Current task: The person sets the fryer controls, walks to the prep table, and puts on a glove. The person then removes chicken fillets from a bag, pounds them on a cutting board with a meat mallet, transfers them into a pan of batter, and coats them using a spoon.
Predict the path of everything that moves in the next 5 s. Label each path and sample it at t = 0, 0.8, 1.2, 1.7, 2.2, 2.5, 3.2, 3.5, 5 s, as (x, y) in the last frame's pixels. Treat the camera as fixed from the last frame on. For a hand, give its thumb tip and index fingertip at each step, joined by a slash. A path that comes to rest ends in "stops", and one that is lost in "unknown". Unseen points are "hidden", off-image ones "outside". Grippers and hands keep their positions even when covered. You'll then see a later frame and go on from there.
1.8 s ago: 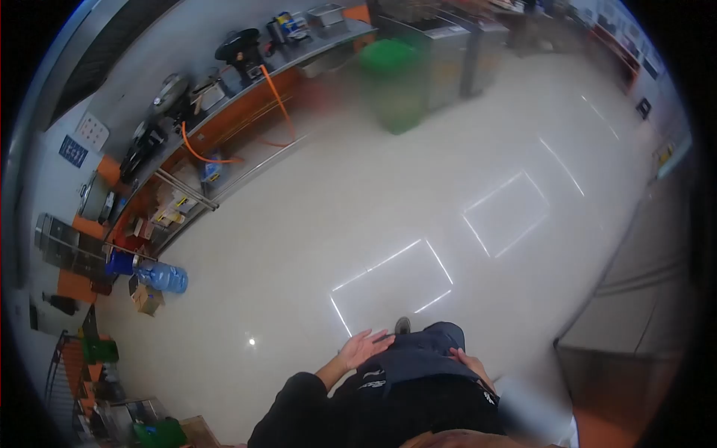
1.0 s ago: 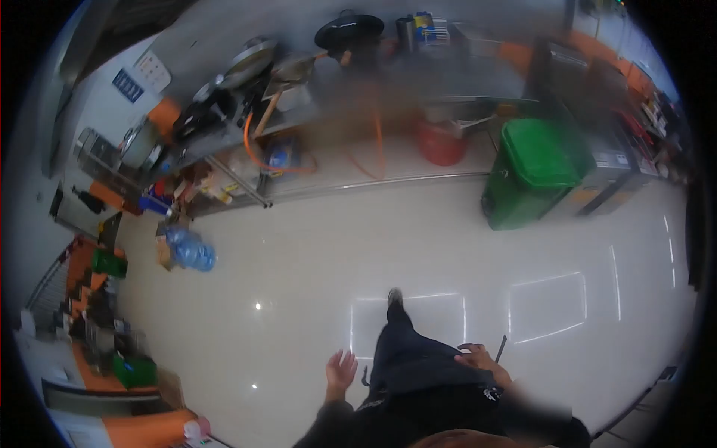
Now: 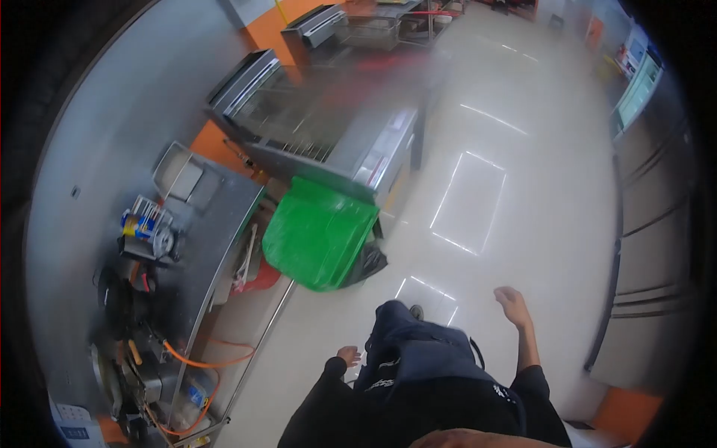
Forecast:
red-handled fry basket with fried chicken: (364, 62) (387, 50) (389, 47) (385, 43) (387, 35) (380, 29) (372, 31) (373, 27) (370, 38)
left hand: (354, 347)/(357, 349) (420, 248)/(413, 251) (497, 208)/(492, 215) (496, 206)/(493, 212) (484, 213)/(484, 218) (481, 208)/(483, 210) (451, 185)/(449, 190) (439, 173)/(435, 176) (401, 114)/(387, 125)
right hand: (497, 293)/(496, 292) (438, 64)/(438, 61) (417, 50)/(419, 53) (423, 53)/(424, 53) (430, 46)/(430, 46) (425, 33)/(424, 33) (413, 8)/(413, 14) (414, 12)/(417, 14) (471, 88)/(478, 99)

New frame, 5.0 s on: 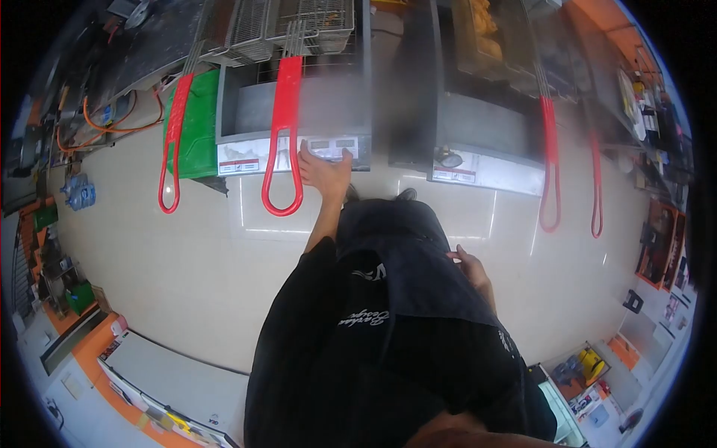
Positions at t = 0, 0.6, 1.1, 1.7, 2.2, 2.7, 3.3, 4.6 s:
left hand: (344, 151)/(302, 143) (343, 152)/(302, 144) (344, 152)/(297, 142) (338, 153)/(297, 144) (336, 153)/(295, 143) (337, 154)/(295, 145) (336, 150)/(291, 144) (351, 349)/(342, 346)
right hand: (461, 245)/(445, 257) (461, 240)/(447, 253) (462, 239)/(449, 254) (461, 239)/(449, 254) (455, 246)/(444, 260) (507, 202)/(499, 198) (520, 193)/(512, 185) (500, 178)/(492, 174)

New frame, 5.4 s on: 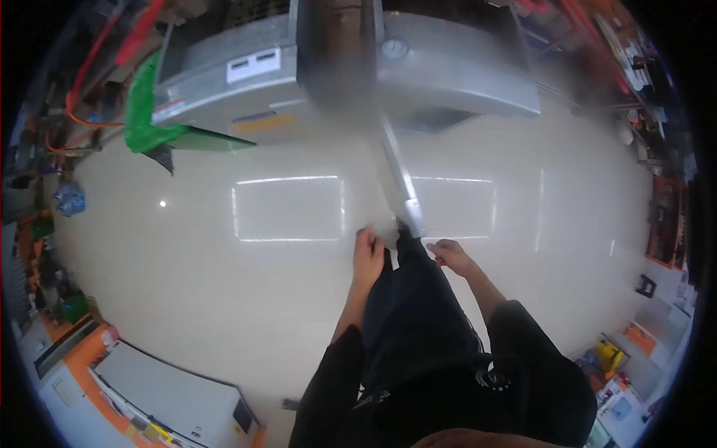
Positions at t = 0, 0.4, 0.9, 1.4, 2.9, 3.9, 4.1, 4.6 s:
steel fryer cabinet door: (400, 174) (367, 169) (298, 201) (292, 200) (307, 191) (319, 181) (362, 152) (408, 138)
left hand: (379, 242)/(368, 228) (353, 203)/(340, 196) (282, 205)/(270, 200) (273, 218)/(260, 210) (285, 212)/(278, 203) (315, 194)/(307, 193) (358, 202)/(354, 199) (458, 157)/(450, 156)
right hand: (433, 244)/(434, 247) (444, 181)/(443, 184) (404, 120)/(404, 120) (405, 106)/(407, 101) (408, 109)/(409, 103) (423, 190)/(421, 185) (457, 267)/(452, 262) (550, 345)/(543, 338)

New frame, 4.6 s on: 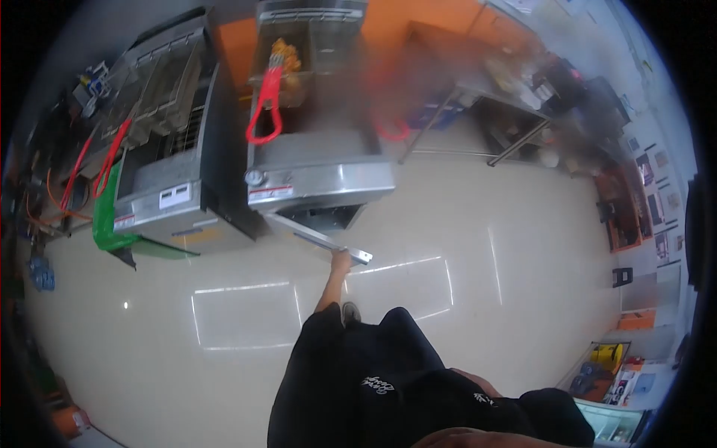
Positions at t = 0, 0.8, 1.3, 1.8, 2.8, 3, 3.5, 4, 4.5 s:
steel fryer cabinet door: (317, 239) (315, 214) stops
left hand: (342, 247)/(339, 248) (334, 353)/(334, 340) (265, 447)/(261, 437) outside outside outside (135, 441)/(135, 440) (131, 431)/(134, 430) (139, 440)/(141, 437)
right hand: (441, 386)/(434, 382) (380, 340)/(368, 343) (242, 435)/(259, 423) (179, 444)/(182, 438) outside/(112, 447) outside/(103, 447) unknown

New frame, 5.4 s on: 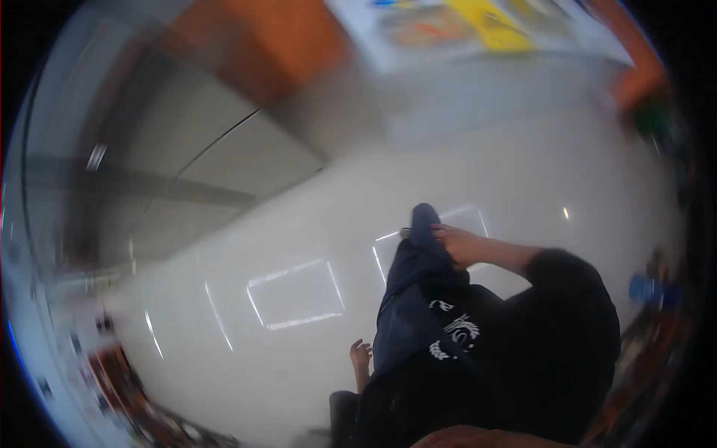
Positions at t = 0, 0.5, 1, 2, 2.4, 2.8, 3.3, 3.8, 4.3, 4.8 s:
black smartphone: hidden hidden (506, 123) (519, 128) (613, 136) (622, 112) (605, 53) (603, 35) (611, 24) (605, 22)
left hand: (366, 344)/(361, 337) (355, 283)/(355, 277) (461, 142)/(464, 122) (502, 105)/(511, 121) (594, 110)/(595, 120) (608, 99)/(606, 101) (598, 56)/(593, 50) (596, 38)/(593, 33) (601, 26)/(595, 20) (597, 22)/(590, 19)
right hand: (452, 262)/(445, 254) (498, 249)/(497, 239) (529, 158)/(514, 151) (517, 170)/(502, 144) (616, 171)/(591, 141) (624, 136)/(605, 118) (608, 66)/(598, 67) (607, 47)/(597, 47) (612, 36)/(602, 33) (606, 35)/(596, 31)

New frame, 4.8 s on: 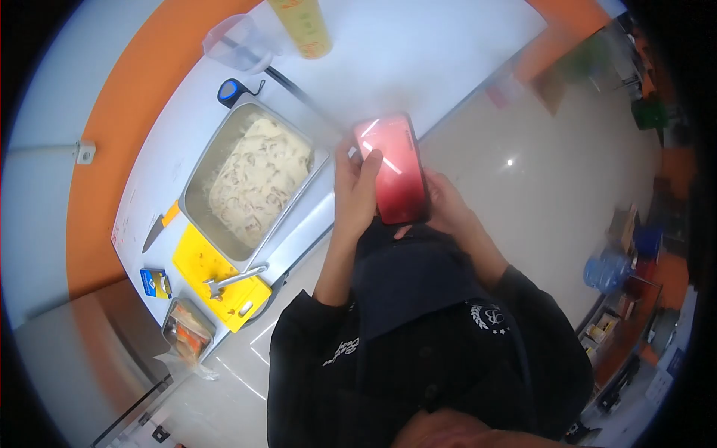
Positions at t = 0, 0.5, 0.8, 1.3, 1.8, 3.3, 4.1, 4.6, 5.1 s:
black smartphone: (393, 170) (402, 153) (437, 101) (457, 45) (449, 32) (382, 75) stops
kitchen knife with orange-yellow handle: (159, 227) (159, 227) (159, 227) (159, 227) (159, 227) (140, 263) (148, 248) stops
blue and yellow glove box: (156, 283) (156, 283) (156, 283) (156, 283) (156, 283) (156, 283) (158, 283) (146, 305) (151, 306)
left hand: (377, 152)/(360, 134) (388, 138)/(374, 111) (361, 131)/(362, 114) outside (467, 115)/outside (167, 425)/(168, 421) (193, 388)/(191, 384) (149, 325)/(146, 320) (149, 305)/(150, 305)
right hand: (422, 168)/(387, 171) (429, 144)/(391, 150) (453, 88)/(425, 99) (460, 46)/(456, 46) (446, 46)/(463, 29) (139, 292)/(137, 289) (163, 282)/(164, 280) (149, 296)/(147, 294) (140, 303)/(138, 300)

